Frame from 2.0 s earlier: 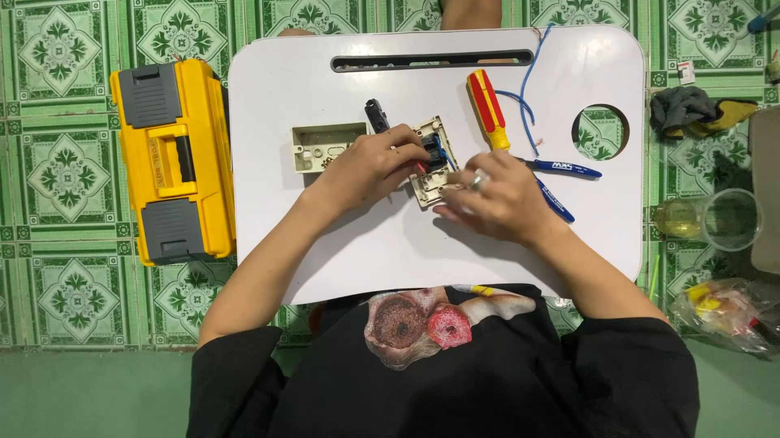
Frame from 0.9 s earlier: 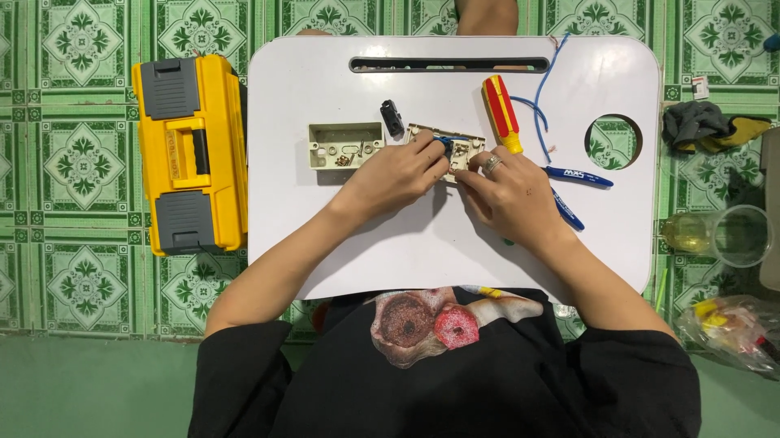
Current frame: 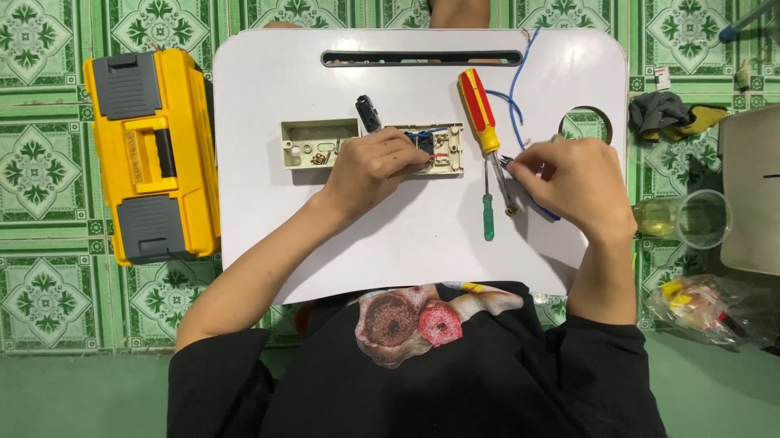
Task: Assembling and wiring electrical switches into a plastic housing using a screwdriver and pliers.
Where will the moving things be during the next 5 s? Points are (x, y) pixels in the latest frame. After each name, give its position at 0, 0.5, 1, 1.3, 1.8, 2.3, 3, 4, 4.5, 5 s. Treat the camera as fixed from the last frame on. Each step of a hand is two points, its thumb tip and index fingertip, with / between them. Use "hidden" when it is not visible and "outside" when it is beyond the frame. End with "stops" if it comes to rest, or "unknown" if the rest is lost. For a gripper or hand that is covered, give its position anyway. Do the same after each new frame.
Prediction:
small green screwdriver: (487, 204) (490, 196) (473, 181) (474, 176) (472, 176) (470, 177) (467, 174) stops
right hand: (516, 168)/(519, 164) (491, 212)/(490, 183) (462, 181)/(458, 170) (462, 174)/(462, 165) (458, 172)/(459, 168) (457, 171)/(459, 169) (452, 171)/(455, 167) (452, 177)/(448, 165) (449, 176)/(448, 166) (450, 171)/(448, 165)

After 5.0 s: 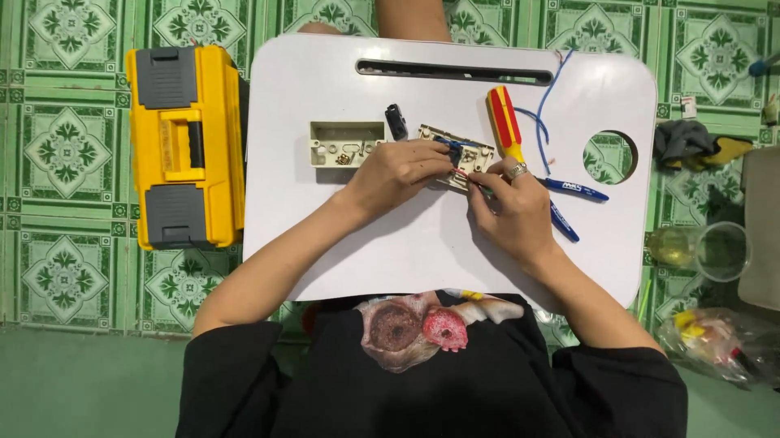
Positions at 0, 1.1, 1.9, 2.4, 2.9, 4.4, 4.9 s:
small green screwdriver: (486, 190) (480, 184) (473, 181) (477, 183) (471, 179) stops

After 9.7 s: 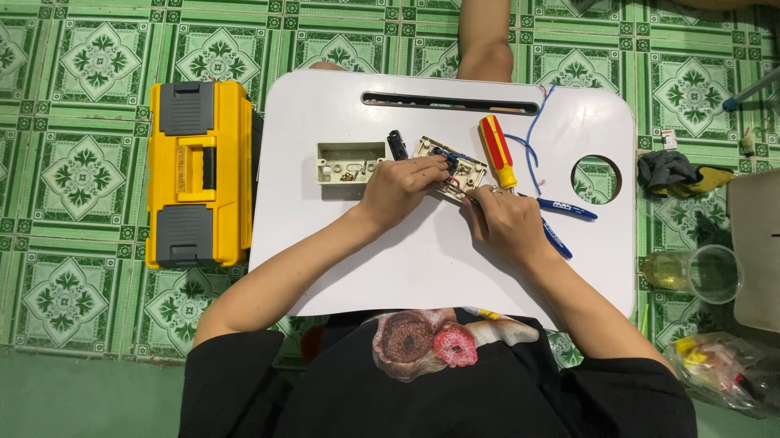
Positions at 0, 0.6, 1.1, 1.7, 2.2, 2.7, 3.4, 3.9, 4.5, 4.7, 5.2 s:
small green screwdriver: (467, 195) (471, 196) (480, 199) (464, 196) (478, 200) (463, 192) (483, 203) (548, 194) (563, 175) (506, 223) (430, 263)
left hand: (444, 177)/(443, 177) (445, 176)/(442, 178) (443, 175)/(442, 178) (443, 176)/(441, 178) (444, 176)/(441, 177) (443, 177)/(443, 176) (444, 180)/(445, 179) (393, 396)/(482, 354) (379, 135)/(364, 143) (372, 170)/(354, 118) (354, 199)/(341, 139)
right hand: (469, 200)/(473, 198) (468, 197)/(470, 195) (466, 197)/(468, 186) (467, 197)/(466, 198) (461, 196)/(461, 194) (467, 195)/(467, 194) (463, 193)/(463, 193) (523, 184)/(522, 188) (542, 168)/(532, 162) (488, 225)/(482, 220) (432, 268)/(430, 260)

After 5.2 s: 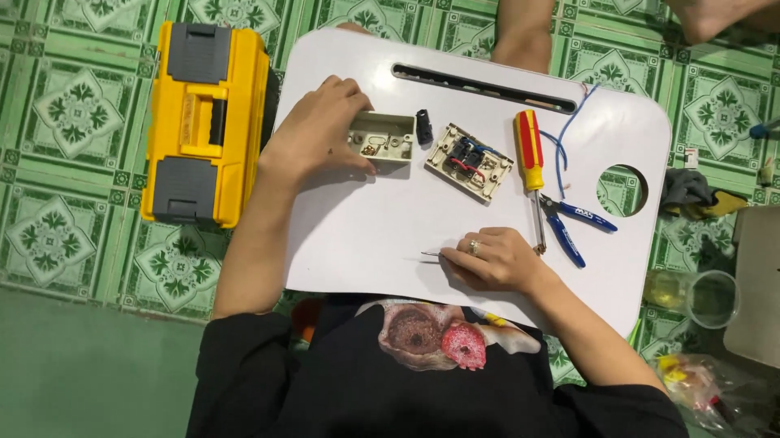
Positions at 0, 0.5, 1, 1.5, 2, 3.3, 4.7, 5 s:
beige plastic housing box: (377, 136) (384, 138) (392, 140) (404, 144) stops
left hand: (372, 177)/(365, 112) (375, 175)/(370, 120) (418, 174)/(395, 143) (424, 185)/(396, 156) (420, 184)/(396, 159) (412, 187)/(398, 155) (417, 191)/(392, 159) (415, 189)/(391, 158)

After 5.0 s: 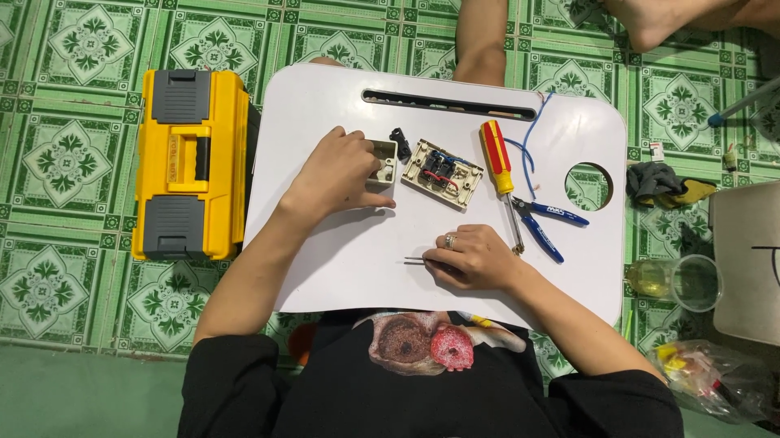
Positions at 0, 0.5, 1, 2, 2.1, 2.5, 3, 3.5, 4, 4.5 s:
small green screwdriver: (427, 260) (428, 259) (427, 260) (427, 259) (428, 259) (477, 215) (441, 243) (450, 244) stops
beige plastic housing box: (379, 162) (379, 158) (369, 161) (369, 161) (368, 161) (371, 158) (337, 152) stops
small black switch module: (400, 144) (400, 144) (400, 144) (400, 144) (400, 144) (400, 144) (400, 144) (400, 144) (389, 163) (387, 147)
left hand: (393, 203)/(367, 177) (393, 169)/(371, 158) (360, 161)/(366, 153) (346, 156)/(345, 144) (347, 157)/(346, 146) (352, 158)/(354, 149) (418, 180)/(437, 160) (420, 157)/(427, 134) (391, 177)/(395, 160) (386, 166)/(401, 136)
right hand: (427, 263)/(429, 260) (427, 261)/(429, 259) (427, 261)/(428, 258) (426, 261)/(428, 259) (427, 261)/(429, 258) (466, 205)/(466, 204) (428, 246)/(438, 234) (475, 198)/(488, 178) (483, 194)/(493, 177) (489, 194)/(490, 187)

